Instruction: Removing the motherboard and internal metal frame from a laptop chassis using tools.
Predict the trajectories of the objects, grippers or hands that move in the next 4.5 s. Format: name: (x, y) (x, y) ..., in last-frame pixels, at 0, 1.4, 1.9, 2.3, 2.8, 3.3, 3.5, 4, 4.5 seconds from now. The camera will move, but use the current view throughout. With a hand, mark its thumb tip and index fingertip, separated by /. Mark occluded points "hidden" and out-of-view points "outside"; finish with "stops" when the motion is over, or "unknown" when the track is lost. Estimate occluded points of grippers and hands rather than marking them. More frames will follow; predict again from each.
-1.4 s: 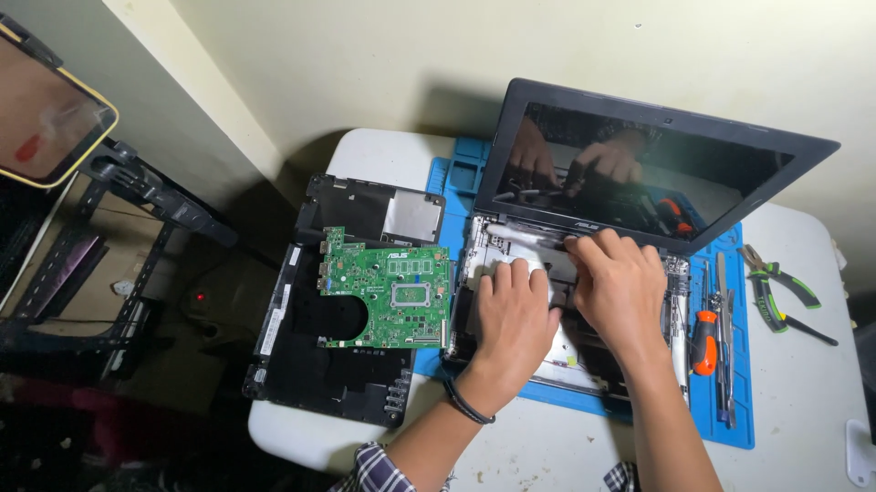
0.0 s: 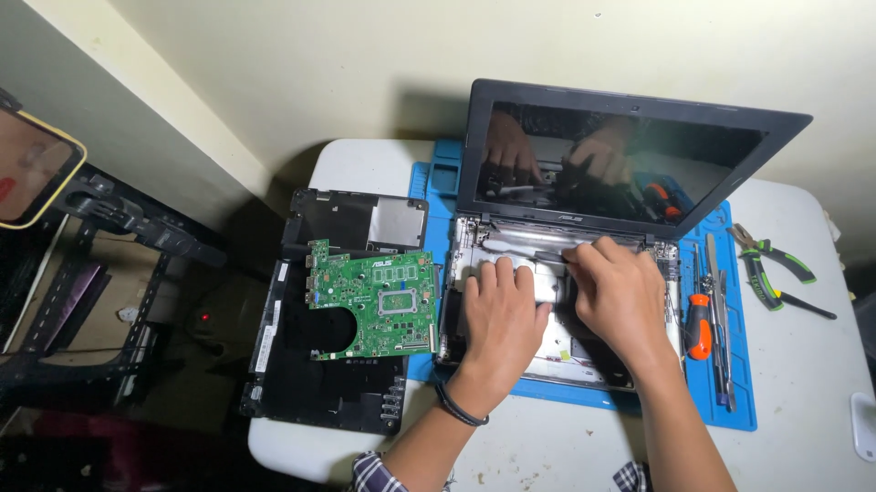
gray and white toothbrush: (550, 256) (533, 263) (522, 259) (529, 239) (527, 247) (532, 240) (526, 258) (525, 245) (524, 253)
right hand: (576, 265)/(570, 263) (559, 268)/(553, 271) (548, 263)/(543, 271) (551, 249)/(547, 256) (552, 255)/(548, 259) (556, 252)/(551, 261) (559, 267)/(556, 280) (557, 259)/(552, 272) (555, 260)/(551, 271)

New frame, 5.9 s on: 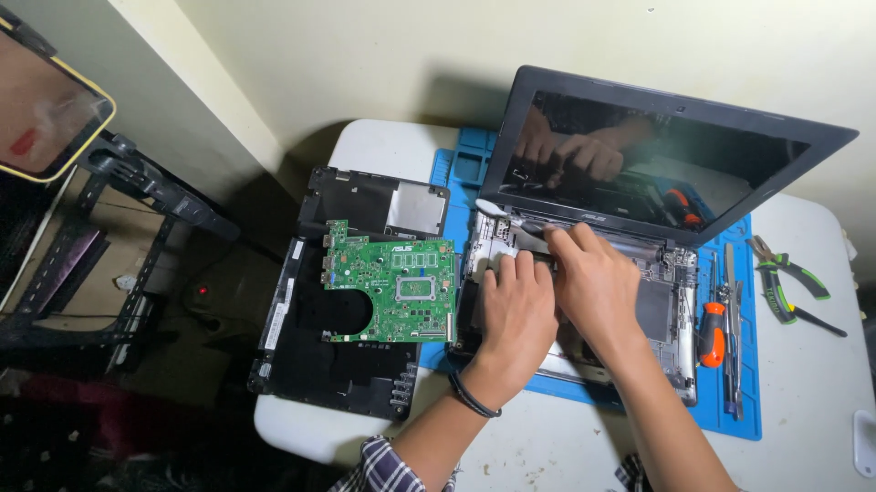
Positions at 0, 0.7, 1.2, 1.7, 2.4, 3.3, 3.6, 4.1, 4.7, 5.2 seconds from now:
gray and white toothbrush: (534, 241) (553, 250) (553, 243) (555, 240) (551, 238) (545, 243) (547, 241) (559, 254) (552, 259) (559, 253)
left hand: (544, 300)/(537, 279) (558, 309)/(538, 282) (558, 309)/(538, 283) (560, 307)/(536, 282) (557, 309)/(537, 281) (558, 310)/(537, 283) (558, 311)/(538, 283) (558, 313)/(538, 283) (558, 312)/(537, 280) (549, 308)/(535, 292)
right hand: (559, 245)/(555, 246) (584, 261)/(578, 269) (590, 260)/(571, 260) (592, 257)/(575, 260) (581, 252)/(570, 259) (573, 255)/(572, 264) (582, 262)/(572, 265) (588, 265)/(584, 274) stops

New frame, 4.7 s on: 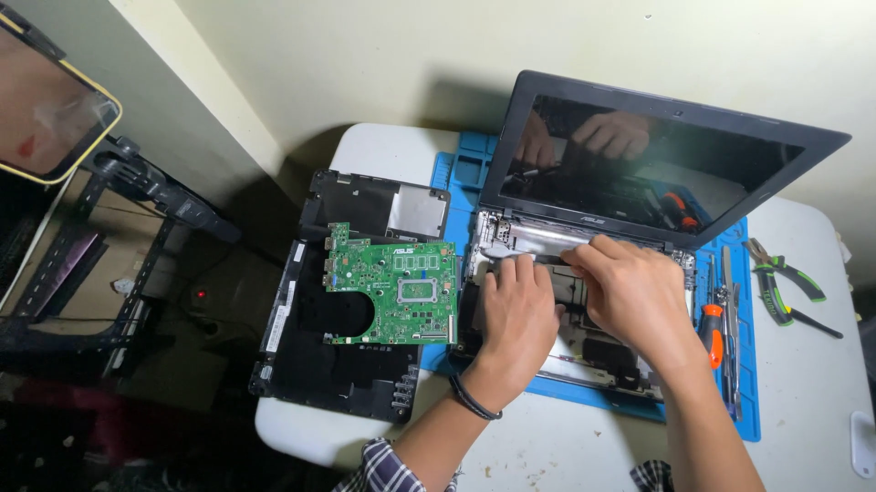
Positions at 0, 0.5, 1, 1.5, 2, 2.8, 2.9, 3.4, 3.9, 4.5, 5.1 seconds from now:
gray and white toothbrush: (553, 260) (560, 254) (577, 259) (552, 271) (536, 269) (557, 274) (556, 278) (553, 298) (615, 283) (594, 247) (597, 259)
left hand: (559, 313)/(538, 281) (549, 309)/(536, 294) (543, 310)/(539, 300) (554, 325)/(548, 300) (558, 318)/(549, 308) (555, 291)/(548, 292) (553, 280)/(548, 279) (533, 254)/(542, 254) (562, 310)/(564, 310) (573, 340)/(565, 313) (585, 340)/(583, 327)
right hand: (584, 267)/(578, 275) (587, 265)/(585, 275) (596, 268)/(597, 277) (579, 274)/(578, 284) (561, 273)/(563, 284) (574, 282)/(575, 292) (580, 292)/(574, 302) (574, 304)/(571, 312) (651, 295)/(639, 294) (618, 256)/(612, 257) (631, 273)/(621, 272)

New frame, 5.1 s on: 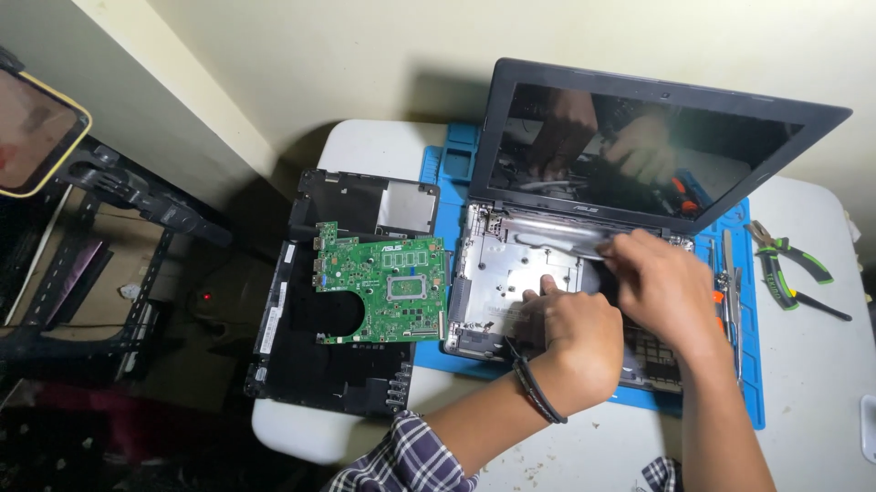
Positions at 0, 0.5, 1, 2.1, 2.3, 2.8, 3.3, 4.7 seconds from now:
gray and white toothbrush: (589, 250) (545, 222) (526, 231) (563, 232) (563, 238) (523, 265) (519, 268) (543, 248)
left hand: (578, 332)/(577, 319) (573, 338)/(578, 321) (574, 329)/(576, 316) (573, 321)/(568, 332) (573, 323)/(572, 333) (587, 339)/(576, 323) (593, 347)/(568, 332) (588, 339)/(566, 326)
right hand: (623, 263)/(613, 263) (578, 265)/(559, 223) (555, 238)/(568, 250) (589, 243)/(580, 246) (584, 248)/(581, 252) (539, 273)/(538, 266) (541, 275)/(533, 271) (576, 259)/(562, 251)

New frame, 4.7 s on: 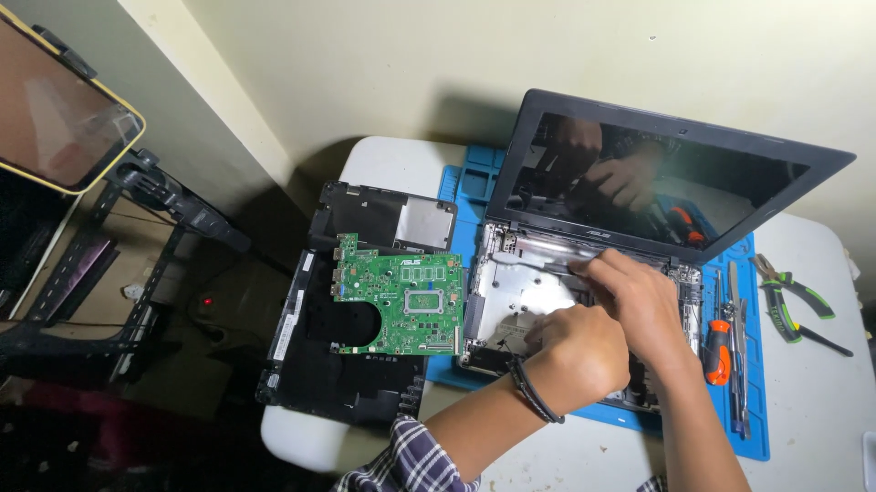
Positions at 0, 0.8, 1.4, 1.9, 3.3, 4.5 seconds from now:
gray and white toothbrush: (561, 269) (578, 276) (557, 298) (544, 305) (547, 298) (537, 331)
left hand: (601, 360)/(579, 347) (607, 333)/(587, 339) (579, 232)/(540, 293) (572, 226)/(533, 299) stops
right hand: (593, 281)/(580, 273) (593, 287)/(597, 301) (577, 303)/(587, 317) (561, 310)/(568, 322) (569, 299)/(569, 306) (548, 330)/(570, 343)

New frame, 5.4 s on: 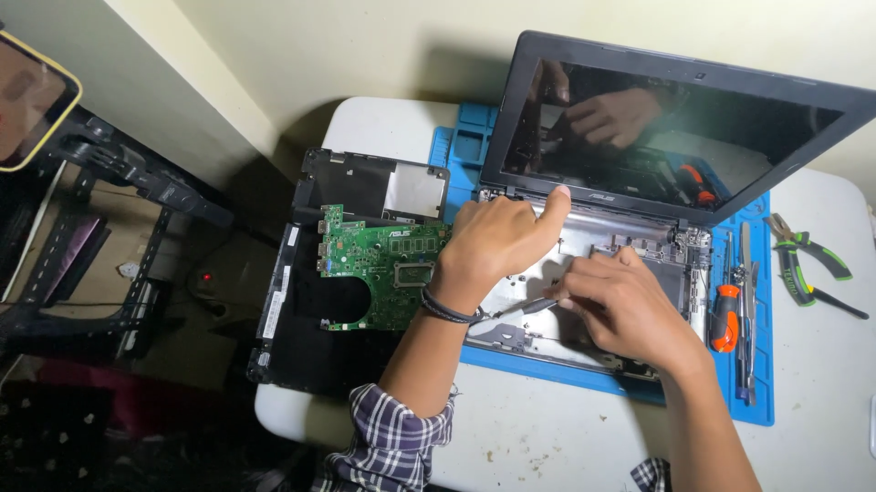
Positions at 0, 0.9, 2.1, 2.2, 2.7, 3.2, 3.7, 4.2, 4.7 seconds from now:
gray and white toothbrush: (542, 303) (555, 295) (530, 306) (547, 313) (534, 315) (550, 320) (572, 325) (590, 303) (553, 304)
right hand: (557, 302)/(571, 314) (568, 294)/(585, 307) (545, 306)/(551, 315) (569, 312)/(580, 325) (554, 313)/(541, 318) (573, 310)/(569, 325) (593, 324)/(598, 337) (614, 305)/(619, 315) (572, 307)/(578, 315)

